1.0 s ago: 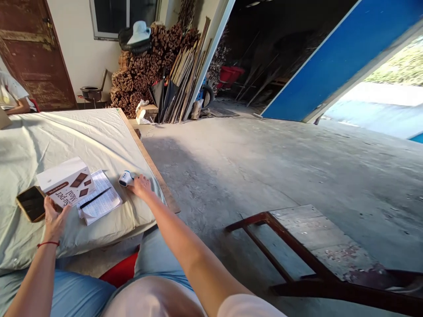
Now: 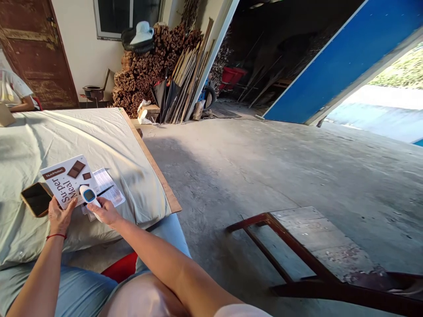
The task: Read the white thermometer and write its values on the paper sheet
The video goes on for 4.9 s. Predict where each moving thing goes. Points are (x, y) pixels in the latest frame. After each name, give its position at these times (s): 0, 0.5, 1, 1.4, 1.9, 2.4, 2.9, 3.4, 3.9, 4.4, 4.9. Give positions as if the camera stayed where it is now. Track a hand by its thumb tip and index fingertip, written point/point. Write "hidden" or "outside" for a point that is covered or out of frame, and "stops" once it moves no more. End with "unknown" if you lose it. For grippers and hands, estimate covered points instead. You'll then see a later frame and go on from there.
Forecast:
white infrared thermometer: (91, 197) (95, 198) (113, 185) (132, 175) (135, 179) stops
black pen: (106, 190) (106, 190) (106, 190) (106, 190) (106, 194) (136, 189) (133, 191) stops
right hand: (86, 206)/(90, 205) (90, 201)/(94, 208) (110, 193)/(114, 189) (129, 182)/(129, 178) (114, 194)/(114, 196) (122, 194)/(121, 196) stops

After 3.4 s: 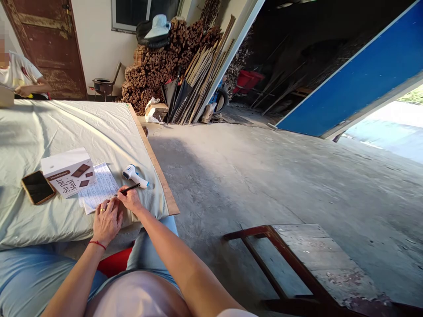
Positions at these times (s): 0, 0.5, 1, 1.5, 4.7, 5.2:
white infrared thermometer: (135, 176) (135, 176) (135, 176) (135, 176) hidden (87, 189)
black pen: (130, 188) (130, 188) (130, 188) (130, 188) (96, 188) (96, 188)
left hand: (120, 211)/(121, 200) (120, 212)/(121, 200) (120, 211)/(121, 200) (120, 212)/(121, 200) (59, 187)/(59, 185) (59, 187)/(59, 185)

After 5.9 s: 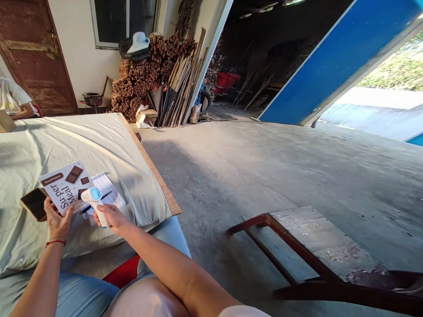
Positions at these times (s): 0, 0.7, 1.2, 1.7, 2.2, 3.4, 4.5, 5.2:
white infrared thermometer: (95, 200) (139, 186) stops
black pen: (105, 195) (105, 195) (111, 196) (142, 193) (137, 194) stops
left hand: (73, 205)/(53, 197) (72, 204)/(57, 198) (117, 224)/(119, 211) (128, 220)/(128, 208) stops
right hand: (95, 205)/(97, 215) (119, 192)/(119, 189) (119, 200)/(116, 201) (126, 199)/(125, 199) (123, 201)/(120, 201) (124, 201)/(122, 202) stops

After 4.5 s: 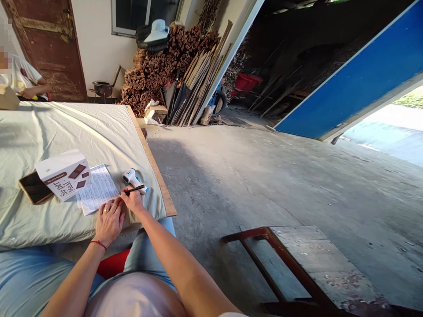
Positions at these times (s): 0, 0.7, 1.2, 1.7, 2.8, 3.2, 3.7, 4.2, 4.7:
white infrared thermometer: (134, 180) (134, 180) (134, 180) (133, 177) (88, 192) (88, 192) (102, 184) (135, 177) (138, 181)
black pen: (133, 189) (132, 190) (102, 192) (96, 188) (96, 188) (96, 188) (96, 188) (96, 188) (102, 188)
left hand: (122, 212)/(124, 201) (122, 213)/(123, 201) (94, 215)/(95, 208) (70, 194)/(51, 184) (61, 189)/(62, 190) (74, 192)/(54, 181) (74, 192)/(43, 180) unknown
right hand: (122, 192)/(120, 193) (122, 192)/(120, 193) (111, 185)/(108, 184) (123, 183)/(127, 173) (80, 196)/(87, 202) (81, 195)/(87, 201) (97, 191)/(101, 193) (129, 184)/(130, 177) (112, 189)/(110, 189)

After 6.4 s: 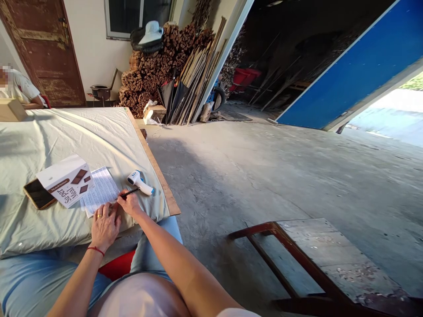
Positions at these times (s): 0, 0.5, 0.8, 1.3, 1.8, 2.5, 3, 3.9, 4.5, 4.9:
white infrared thermometer: (140, 182) (140, 182) (140, 182) (140, 182) (140, 182) (140, 182) (140, 182) (140, 182) (129, 180) (92, 199)
black pen: (129, 193) (129, 192) (130, 192) (129, 193) (132, 192) (130, 192) (130, 192) (96, 197) (90, 196) (90, 196)
right hand: (118, 197)/(117, 198) (119, 197)/(117, 198) (119, 197)/(118, 198) (119, 197)/(118, 197) (121, 196)/(120, 197) (120, 196)/(119, 197) (120, 197)/(119, 197) (107, 191)/(105, 193) (129, 186)/(130, 185) (93, 204)/(97, 211)

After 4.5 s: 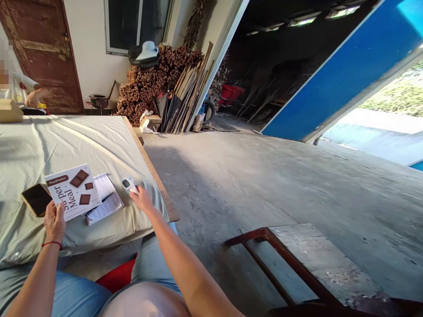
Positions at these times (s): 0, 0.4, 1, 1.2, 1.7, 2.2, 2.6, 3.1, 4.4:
white infrared thermometer: (130, 186) (96, 204) (94, 205) (94, 205) (126, 186) (142, 188) stops
black pen: (99, 203) (99, 203) (99, 203) (99, 203) (99, 203) (99, 203) (123, 185) (150, 192) (137, 199)
white Super Meal box: (73, 192) (70, 191) (70, 191) (70, 191) (64, 187) (67, 185) stops
left hand: (62, 202)/(60, 201) (61, 203)/(62, 202) (61, 203)/(61, 202) (61, 203)/(61, 202) (64, 203)/(49, 198) (69, 208)/(57, 205) (123, 222)/(120, 210) (126, 219)/(122, 208) (125, 220)/(121, 212)
right hand: (129, 192)/(131, 191) (96, 210)/(99, 217) (93, 211)/(97, 218) (92, 212)/(95, 217) (126, 195)/(129, 189) (111, 198)/(107, 195) (121, 196)/(119, 196) (122, 203)/(122, 205) (118, 207)/(117, 208)

